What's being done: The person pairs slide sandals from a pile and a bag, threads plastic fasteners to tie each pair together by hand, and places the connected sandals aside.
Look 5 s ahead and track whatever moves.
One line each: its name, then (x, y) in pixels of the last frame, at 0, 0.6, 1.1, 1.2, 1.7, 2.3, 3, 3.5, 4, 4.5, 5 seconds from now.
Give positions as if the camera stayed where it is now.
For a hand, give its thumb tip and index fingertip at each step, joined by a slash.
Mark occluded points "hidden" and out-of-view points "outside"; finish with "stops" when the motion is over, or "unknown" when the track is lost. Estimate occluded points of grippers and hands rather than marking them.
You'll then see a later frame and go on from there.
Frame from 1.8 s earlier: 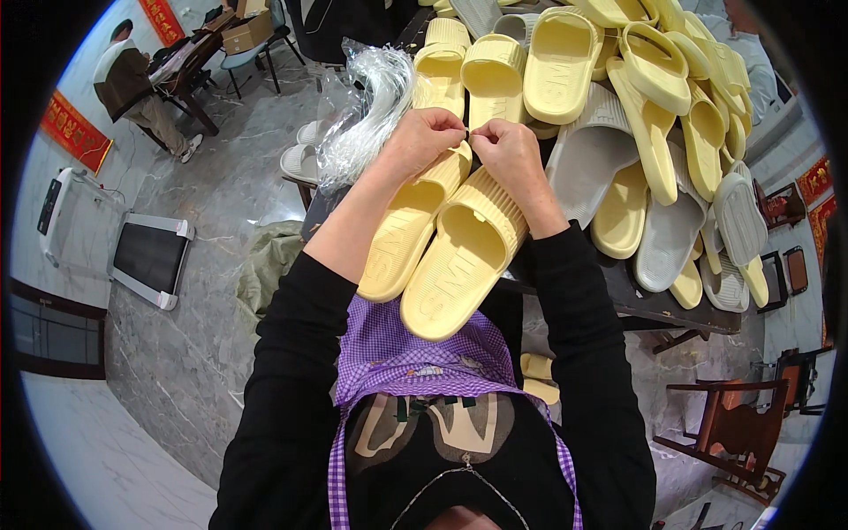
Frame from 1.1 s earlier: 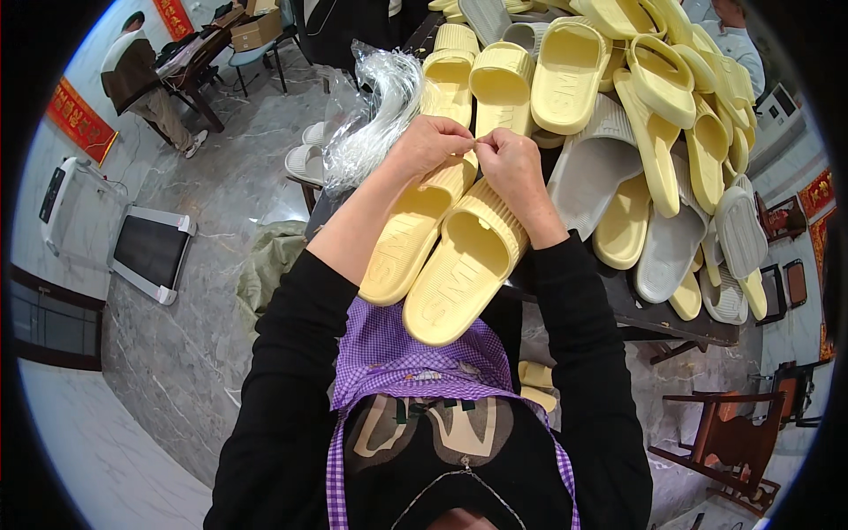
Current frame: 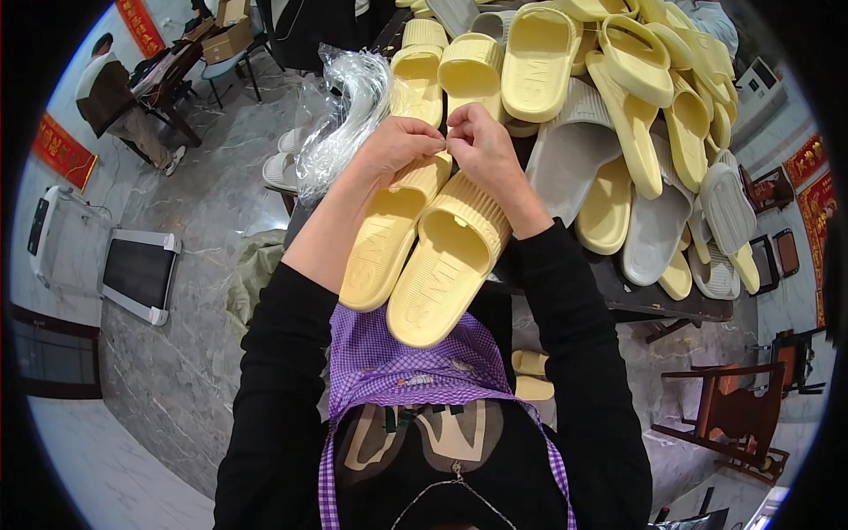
yellow slide sandal: (391, 232) (388, 234) (378, 222) (381, 222) (510, 46) hidden hidden hidden hidden hidden hidden
yellow slide sandal: (448, 261) (447, 264) (449, 255) (447, 255) (625, 115) hidden hidden hidden hidden hidden hidden
yellow slide sandal: hidden hidden hidden hidden hidden hidden (311, 332) (331, 328) (330, 328) (332, 341) (268, 300)
yellow slide sandal: hidden hidden hidden hidden hidden hidden (317, 328) (334, 323) (333, 320) (335, 327) (283, 303)
left hand: (441, 144)/(441, 142) (437, 149)/(441, 146) (319, 270)/(316, 249) (341, 291)/(336, 262) (461, 118)/(470, 91) (201, 92)/(256, 22) (303, 339)/(307, 342) (334, 335)/(327, 336) (335, 334)/(325, 334) (340, 318)/(330, 318) (260, 308)/(258, 303)
right hand: (455, 138)/(455, 124) (450, 133)/(449, 121) (487, 345)/(473, 320) (449, 353)/(439, 318) (613, 188)/(593, 178) (708, 51)/(699, 50) (327, 258)/(310, 227) (352, 268)/(324, 244) (350, 273)/(324, 244) (349, 268)/(330, 240) (335, 268)/(334, 242)

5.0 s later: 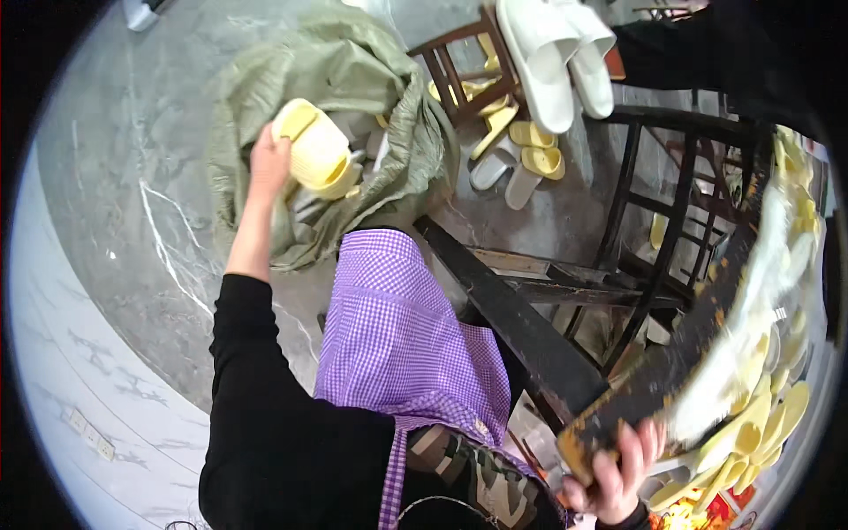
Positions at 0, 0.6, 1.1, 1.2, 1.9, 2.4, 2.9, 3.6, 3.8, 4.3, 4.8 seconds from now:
yellow slide sandal: (305, 136) (523, 465) (630, 485) (619, 445) (610, 517) stops
yellow slide sandal: (322, 158) (569, 491) (633, 497) (631, 478) (609, 486) stops
thin clear plastic fastener: hidden hidden hidden hidden hidden (714, 336) (712, 403) (642, 501) (622, 509) (618, 511) (595, 517)
left hand: (284, 142)/(286, 130) (416, 502)/(498, 421) (706, 456)/(716, 435) (694, 414)/(697, 397) (664, 489)/(680, 481) (709, 356)/(740, 331) (708, 346)/(731, 329) (666, 503)/(668, 489) (653, 505)/(652, 496) (634, 508)/(636, 506) (592, 517)/(596, 516)
right hand: (574, 483)/(598, 451) (598, 518)/(622, 492) (679, 483)/(685, 466) (688, 454)/(695, 435) (704, 416)/(712, 411) (708, 350)/(712, 341) (698, 418)/(702, 414) (635, 502)/(631, 502) (609, 515)/(605, 514) (588, 522)/(586, 518) (611, 503)/(613, 498)

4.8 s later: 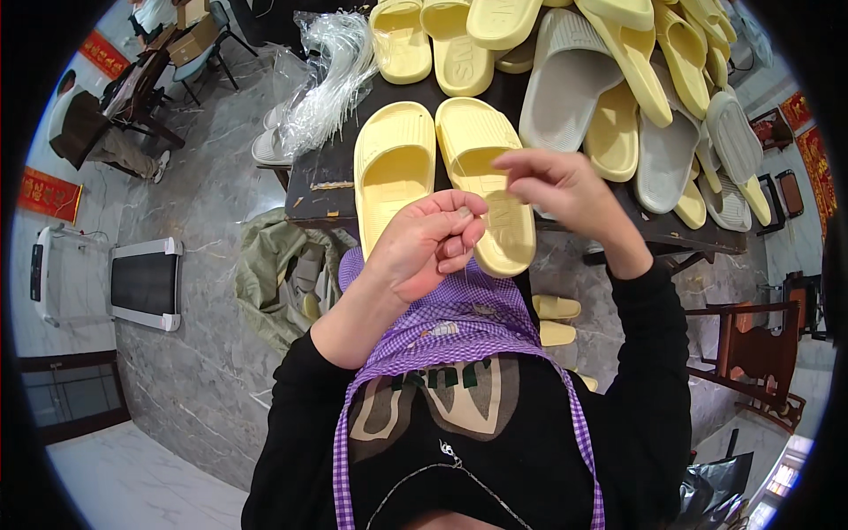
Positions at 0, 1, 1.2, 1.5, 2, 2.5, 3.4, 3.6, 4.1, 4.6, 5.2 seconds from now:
yellow slide sandal: (488, 183) (488, 183) (489, 176) (491, 180) (491, 180) (490, 177) (490, 177) (490, 177) (490, 177) (477, 190) (473, 193)
thin clear plastic fastener: (482, 209) (473, 160) (471, 158) (472, 150) (477, 146) (448, 76) (425, 101) (408, 111) (398, 112) stops
left hand: (465, 214)/(478, 208) (475, 169)/(482, 174) (478, 165)/(485, 168) (485, 160)/(491, 160) (489, 161)/(497, 151) (429, 193)/(442, 172) (389, 176)/(401, 173) (405, 164)/(413, 161) (404, 147)/(411, 138) (407, 144)/(420, 129) (407, 138)/(420, 126)
right hand: (515, 182)/(505, 178) (497, 91)/(490, 88) (456, 92)/(473, 89) (441, 108)/(468, 106) (439, 109)/(460, 104) (443, 58)/(442, 64) (434, 85)/(435, 85) (409, 99)/(410, 100) (410, 115)/(403, 118) (409, 119)/(398, 123) (412, 120)/(404, 126)

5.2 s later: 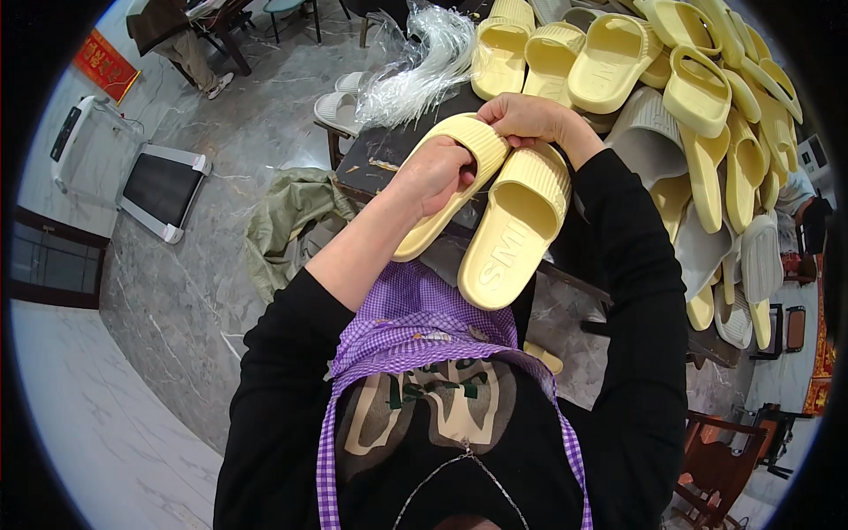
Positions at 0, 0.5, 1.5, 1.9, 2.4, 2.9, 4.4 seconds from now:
thin clear plastic fastener: (478, 123) (494, 107) (519, 121) (522, 123) (522, 124) (519, 127) (518, 120)
left hand: (475, 152)/(491, 146) (476, 105)/(474, 95) (513, 124)/(516, 128) (514, 130)/(517, 135) (512, 132)/(516, 136) (510, 135)/(515, 140) (507, 116)/(504, 116)
right hand: (484, 137)/(475, 139) (508, 110)/(505, 113) (536, 118)/(532, 113) (536, 122)/(535, 115) (535, 125)/(534, 119) (535, 128)/(533, 123) (527, 127)/(535, 133)

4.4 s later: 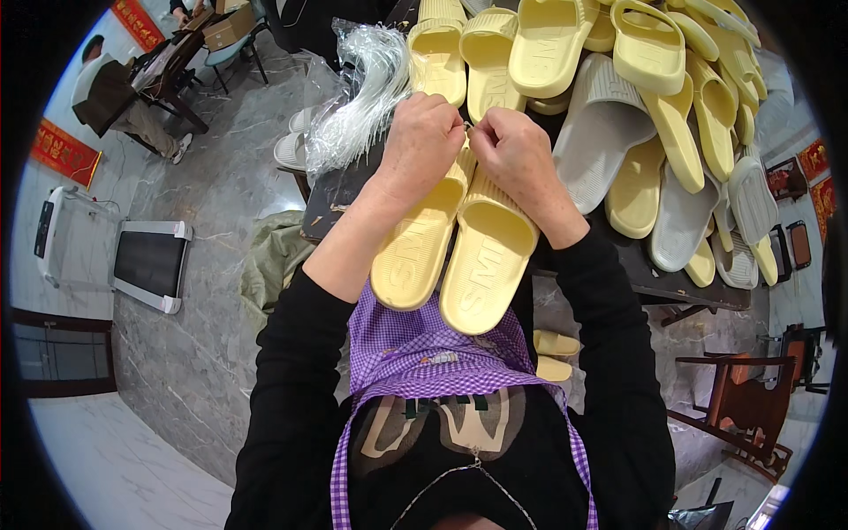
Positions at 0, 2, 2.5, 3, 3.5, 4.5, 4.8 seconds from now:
yellow slide sandal: (421, 228) (421, 228) (424, 229) (426, 229) (425, 235) (423, 152) hidden
yellow slide sandal: (490, 246) (494, 246) (495, 248) (498, 248) (498, 251) (541, 169) hidden
left hand: (456, 127)/(452, 127) (460, 131)/(464, 128) (458, 130)/(459, 128) (460, 131)/(463, 130) (462, 137)/(466, 136) (382, 240)/(374, 174) unknown
right hand: (478, 132)/(489, 137) (479, 137)/(481, 136) (470, 130)/(473, 135) (473, 134)/(476, 136) (480, 135)/(481, 132) (554, 266)/(542, 249) unknown

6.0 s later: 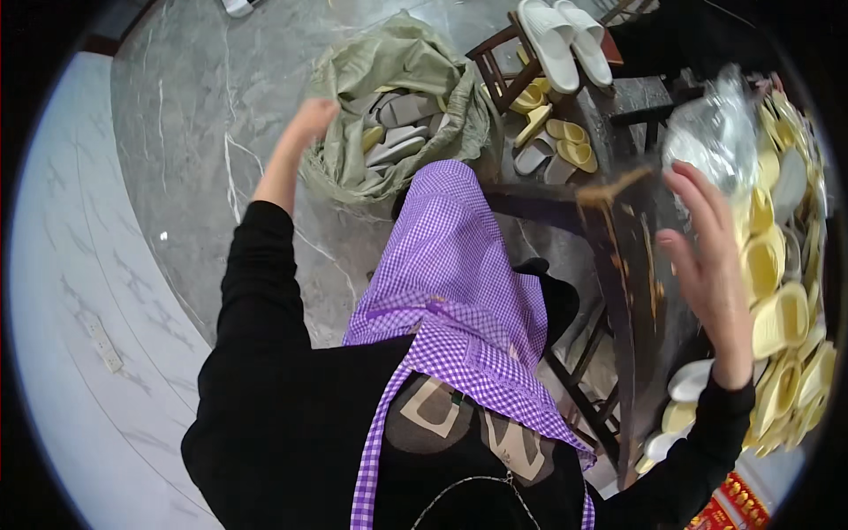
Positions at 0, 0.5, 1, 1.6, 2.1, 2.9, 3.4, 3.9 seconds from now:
gray slide sandal: (400, 136) (400, 136) (407, 137) (507, 156) (602, 377) (665, 338) (643, 311) (657, 354)
gray slide sandal: (399, 150) (399, 150) (410, 150) (501, 77) (690, 322) (701, 371) (669, 347) (682, 394)
left hand: (338, 105)/(335, 118) (397, 160)/(390, 157) (398, 158)/(390, 144) (469, 120)/(468, 90) (591, 325)/(602, 252) (704, 144)/(707, 124) (705, 216)/(710, 197) (738, 217)/(745, 207)
right hand: (679, 228)/(674, 182) (621, 224)/(623, 213) (634, 337)/(624, 308) (634, 167)/(649, 119) (722, 337)/(719, 310) (761, 379)/(759, 361) (744, 312)/(737, 304) (725, 374)/(741, 364)

